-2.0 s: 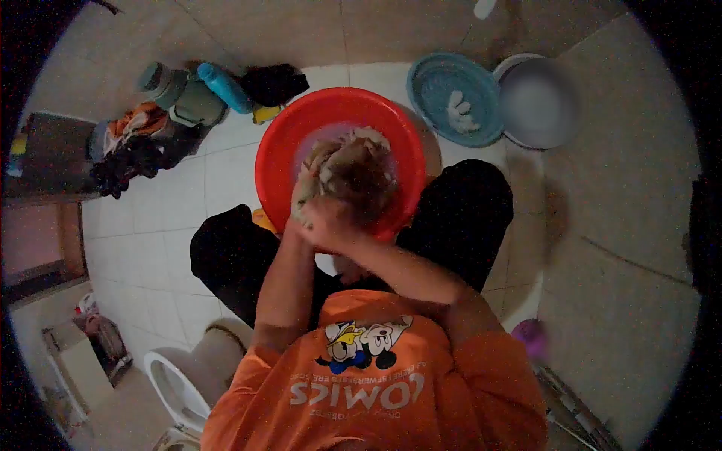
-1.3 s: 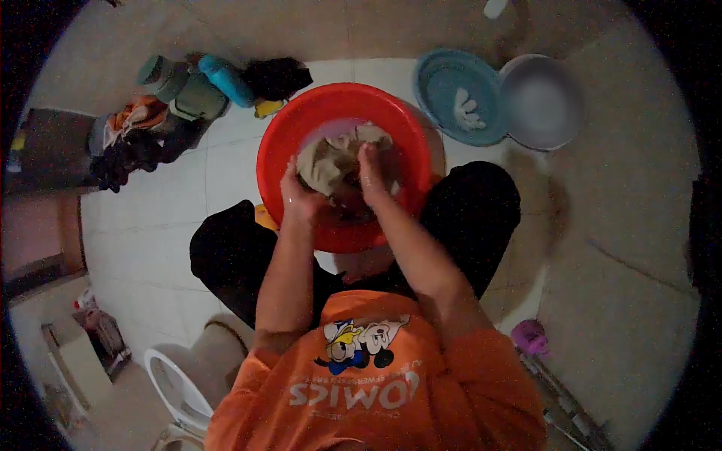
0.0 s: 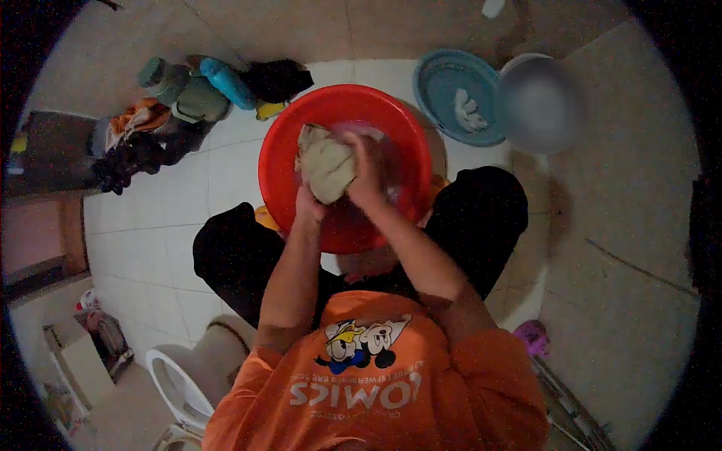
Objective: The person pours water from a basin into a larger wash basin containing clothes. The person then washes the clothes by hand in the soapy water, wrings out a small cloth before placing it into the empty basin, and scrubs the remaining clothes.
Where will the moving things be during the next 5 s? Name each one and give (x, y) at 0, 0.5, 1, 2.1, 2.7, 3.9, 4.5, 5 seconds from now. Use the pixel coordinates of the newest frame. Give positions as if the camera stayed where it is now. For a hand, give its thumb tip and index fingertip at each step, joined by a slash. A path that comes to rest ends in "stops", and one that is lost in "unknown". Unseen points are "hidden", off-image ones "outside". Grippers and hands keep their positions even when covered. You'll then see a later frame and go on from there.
wet beige garment: (332, 165) (342, 156) (332, 166) (339, 165) (314, 152) (327, 162) (335, 155) (337, 155)
left hand: (303, 170)/(317, 154) (296, 153)/(319, 146) (325, 171)/(334, 162) (318, 168)/(317, 155) (314, 166)/(324, 159) (307, 169)/(327, 156) (308, 163)/(328, 161) (308, 162)/(327, 155)
right hand: (340, 162)/(346, 141) (365, 150)/(374, 127) (327, 169)/(329, 157) (366, 137)/(347, 134) (337, 146)/(339, 122) (304, 200)/(305, 185) (302, 190)/(304, 181) (312, 167)/(319, 171)

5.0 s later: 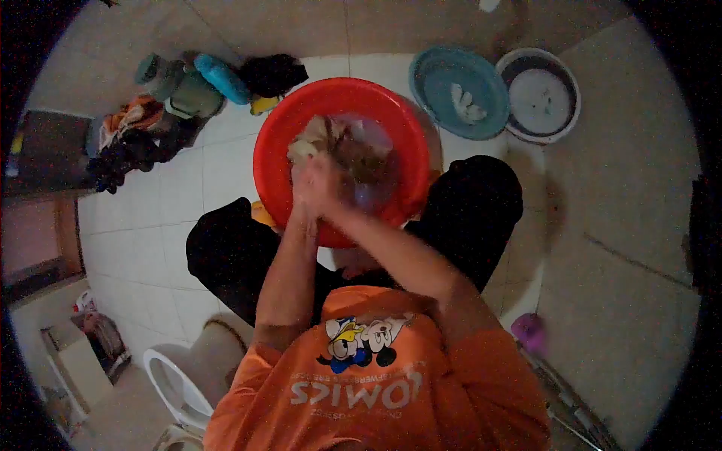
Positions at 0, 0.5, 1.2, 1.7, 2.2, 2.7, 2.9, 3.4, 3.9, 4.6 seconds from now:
wet beige garment: (336, 149) (333, 153) (322, 157) (333, 143) (338, 151) (328, 149) (314, 150) (324, 158) (321, 148) (333, 126)
left hand: (306, 156)/(326, 149) (299, 159)/(315, 145) (314, 152)/(322, 145) (306, 145)/(307, 137) (310, 170)/(313, 172) (318, 192)/(312, 187) (322, 190)/(310, 178) (311, 176)/(307, 165) (291, 142)/(284, 125) (283, 115)/(280, 105)
right hand: (310, 161)/(318, 164) (300, 178)/(305, 162) (321, 138)/(325, 143) (368, 126)/(374, 117) (359, 186)/(358, 173) (334, 149)/(333, 144) (320, 135)/(310, 127) (344, 136)/(329, 126) (359, 161)/(352, 139) (375, 126)/(371, 113)

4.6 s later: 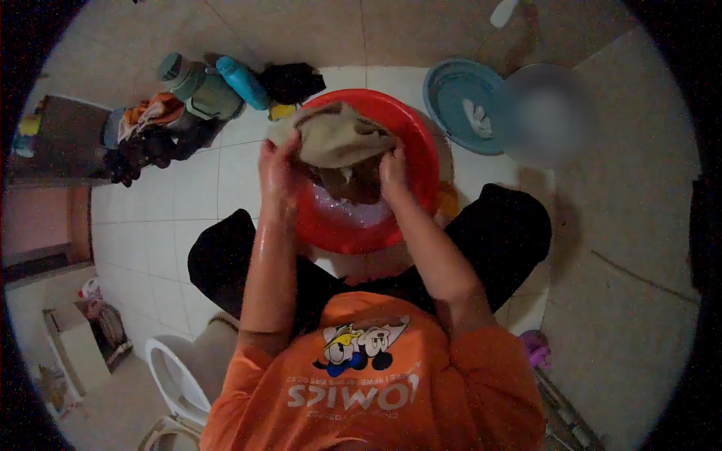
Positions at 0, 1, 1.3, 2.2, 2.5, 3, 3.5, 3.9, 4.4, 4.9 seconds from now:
wet beige garment: (338, 144) (333, 178) (331, 176) (323, 158) (335, 176) (342, 185) (337, 179) (346, 180) (322, 171) (336, 166)
left hand: (290, 134)/(288, 124) (297, 177)/(312, 172) (285, 167)/(303, 157) (247, 162)/(270, 145) (308, 181)/(332, 178) (331, 181)/(341, 175) (331, 184)/(329, 175) (322, 164)/(335, 158) (344, 184)/(333, 170) (312, 162)/(315, 150)
right hand: (381, 145)/(378, 131) (369, 153)/(373, 146) (369, 162)/(376, 152) (375, 161)/(391, 138) (349, 189)/(349, 163) (343, 178)/(348, 169) (330, 190)/(332, 182) (373, 148)/(376, 147) (337, 153)/(336, 137) (343, 192)/(352, 167)

